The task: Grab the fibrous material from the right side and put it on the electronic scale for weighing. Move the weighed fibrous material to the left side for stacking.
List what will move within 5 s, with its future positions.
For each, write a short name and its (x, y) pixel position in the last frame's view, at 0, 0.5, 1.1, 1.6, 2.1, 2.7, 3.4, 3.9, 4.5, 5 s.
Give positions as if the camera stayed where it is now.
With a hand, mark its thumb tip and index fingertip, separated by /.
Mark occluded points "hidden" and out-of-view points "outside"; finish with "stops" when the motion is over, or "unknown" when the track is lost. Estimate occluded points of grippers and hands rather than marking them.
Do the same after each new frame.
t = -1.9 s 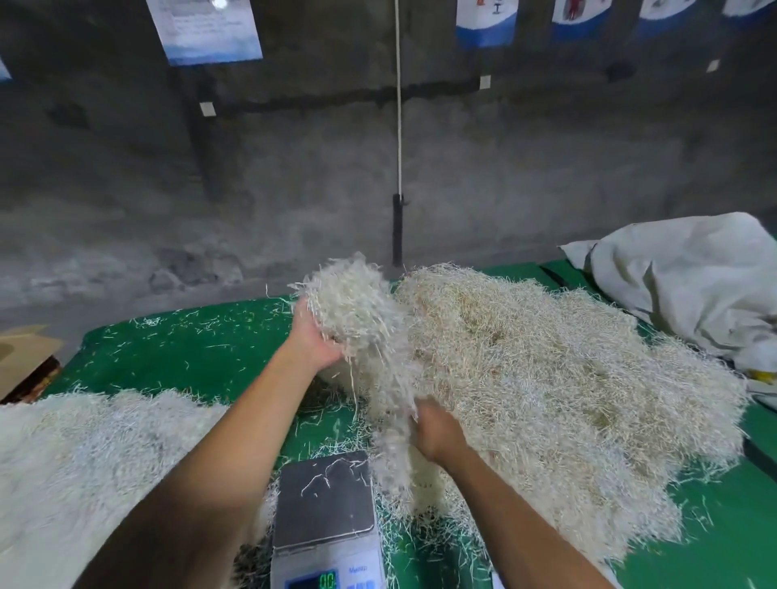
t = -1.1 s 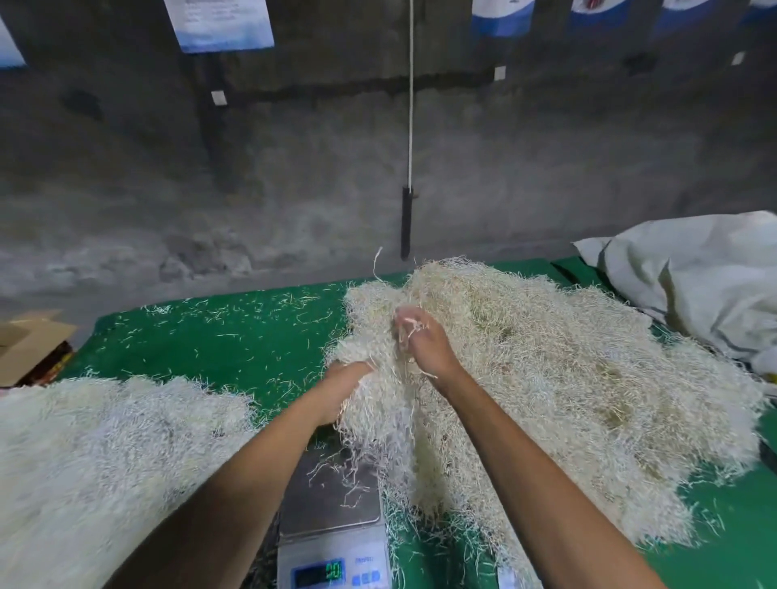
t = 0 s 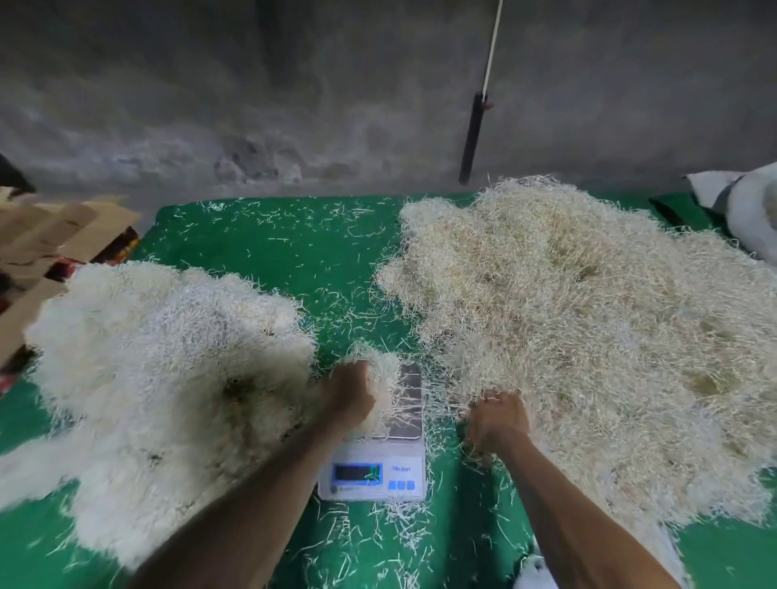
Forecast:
clump of pale shredded fibers: (374, 386) (384, 384) (364, 388) (364, 388) (364, 382) (380, 285) (395, 145) (418, 280) (372, 305) (378, 385)
left hand: (358, 396)/(363, 367) (394, 391)/(381, 343) (342, 576)/(307, 518) (338, 581)/(310, 527) (363, 404)/(306, 365) (387, 261)/(376, 282) (398, 115)/(370, 143) (410, 265)/(420, 276) (360, 344)/(356, 294) (348, 396)/(334, 388)
right hand: (469, 420)/(478, 417) (471, 396)/(476, 389) (407, 549)/(432, 504) (398, 561)/(420, 517) (379, 362)/(404, 348) (381, 312)/(402, 298) (456, 374)/(463, 353) (445, 291)/(446, 283) (529, 348)/(514, 348) (478, 475)/(469, 475)

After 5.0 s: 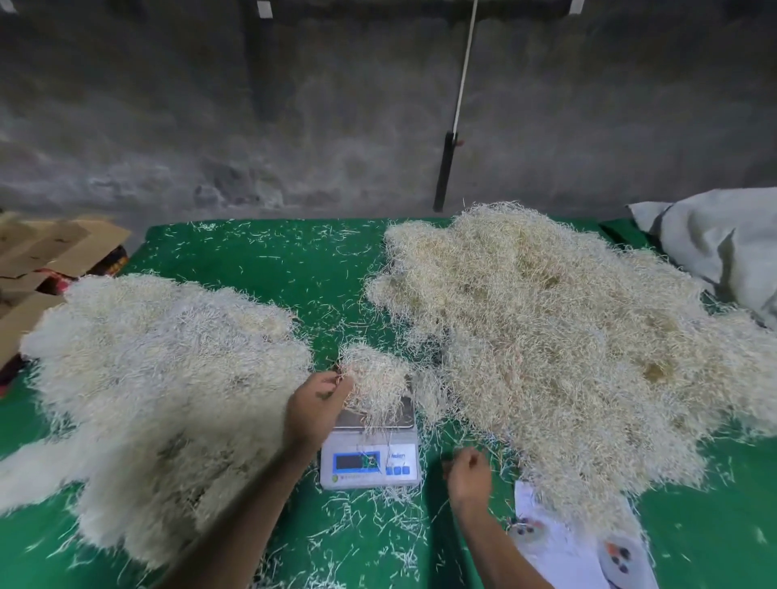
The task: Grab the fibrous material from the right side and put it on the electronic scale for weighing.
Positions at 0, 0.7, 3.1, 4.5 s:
clump of pale shredded fibers: (374, 380) (373, 379) (393, 300) (350, 391)
left hand: (353, 381)/(338, 378) (340, 533)/(341, 543) (400, 312)/(397, 299) (312, 462)/(318, 466)
right hand: (465, 456)/(457, 458) (409, 534)/(428, 502) (416, 248)/(412, 260) (406, 482)/(417, 481)

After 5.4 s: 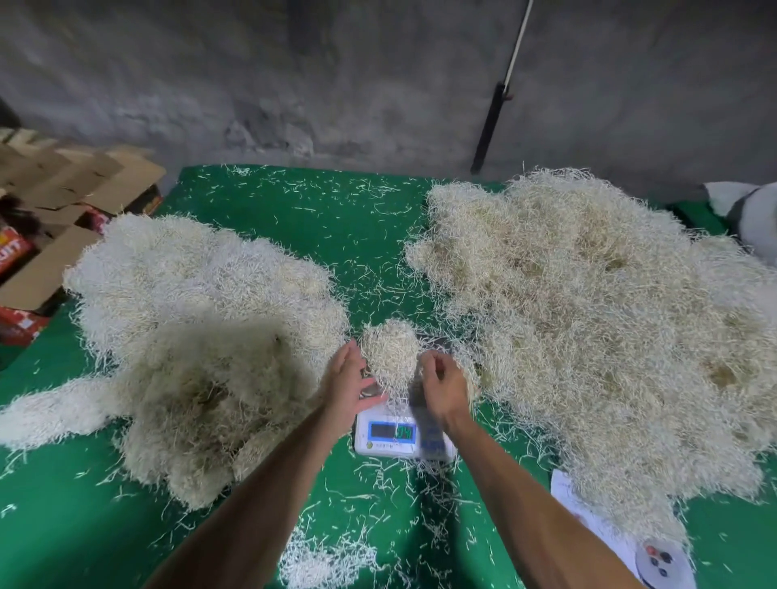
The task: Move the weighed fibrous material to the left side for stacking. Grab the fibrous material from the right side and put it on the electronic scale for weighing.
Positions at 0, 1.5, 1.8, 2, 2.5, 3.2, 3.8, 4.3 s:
clump of pale shredded fibers: (392, 355) hidden (131, 339) (134, 329) hidden hidden hidden hidden
clump of pale shredded fibers: hidden hidden hidden hidden hidden (487, 358) (498, 288) (496, 203)

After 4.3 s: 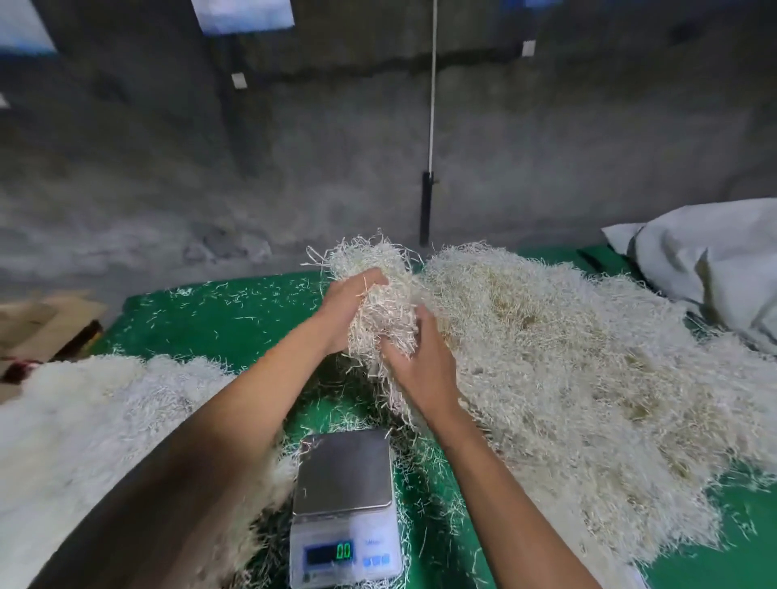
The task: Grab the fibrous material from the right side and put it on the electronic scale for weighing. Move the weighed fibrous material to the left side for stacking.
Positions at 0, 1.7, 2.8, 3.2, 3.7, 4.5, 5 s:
clump of pale shredded fibers: (379, 298) (319, 356) (330, 402) (334, 473) (334, 473) (334, 473) (339, 446)
left hand: (393, 276)/(366, 272) (301, 351)/(316, 372) (300, 464)/(280, 416) (264, 513)/(273, 517) outside (271, 579)/(280, 577) (314, 444)/(327, 445)
right hand: (376, 339)/(412, 301) (426, 338)/(426, 354) (362, 381)/(362, 384) (413, 510)/(413, 513) outside (366, 536)/(380, 527) (329, 434)/(361, 431)

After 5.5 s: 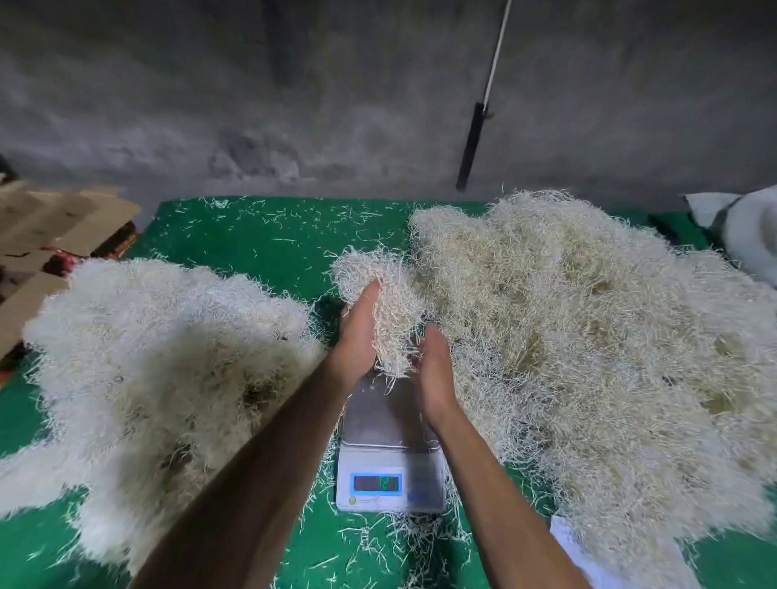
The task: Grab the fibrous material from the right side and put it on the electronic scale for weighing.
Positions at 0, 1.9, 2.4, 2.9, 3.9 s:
clump of pale shredded fibers: (386, 306) (402, 332) (398, 370) (385, 403) (382, 409)
left hand: (383, 282)/(372, 297) (413, 329)/(403, 337) (434, 368)/(403, 370) (342, 435)/(338, 418) (324, 557)/(335, 548)
right hand: (430, 325)/(413, 332) (512, 263)/(497, 266) (446, 366)/(443, 348) (442, 386)/(450, 374) (432, 550)/(424, 554)

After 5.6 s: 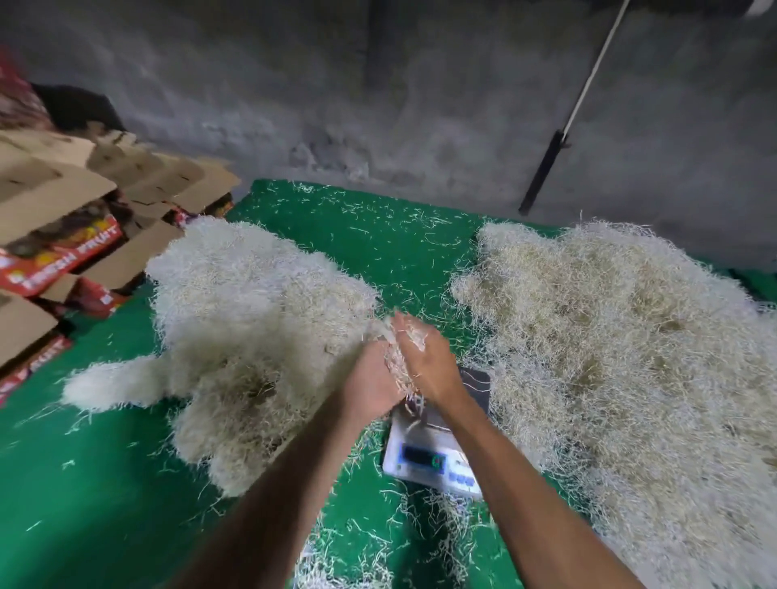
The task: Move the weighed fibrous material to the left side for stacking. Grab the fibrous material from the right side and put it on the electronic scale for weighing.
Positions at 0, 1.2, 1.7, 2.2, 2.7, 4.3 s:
clump of pale shredded fibers: (396, 352) (354, 327) (310, 317) hidden hidden hidden
left hand: (401, 340)/(411, 349) (344, 311)/(359, 321) (279, 350)/(280, 332) (298, 350)/(309, 350) (438, 385)/(420, 343) unknown
right hand: (393, 324)/(393, 312) (349, 326)/(355, 301) (315, 317)/(332, 296) (325, 358)/(342, 351) (454, 376)/(466, 357) (548, 392)/(566, 375)

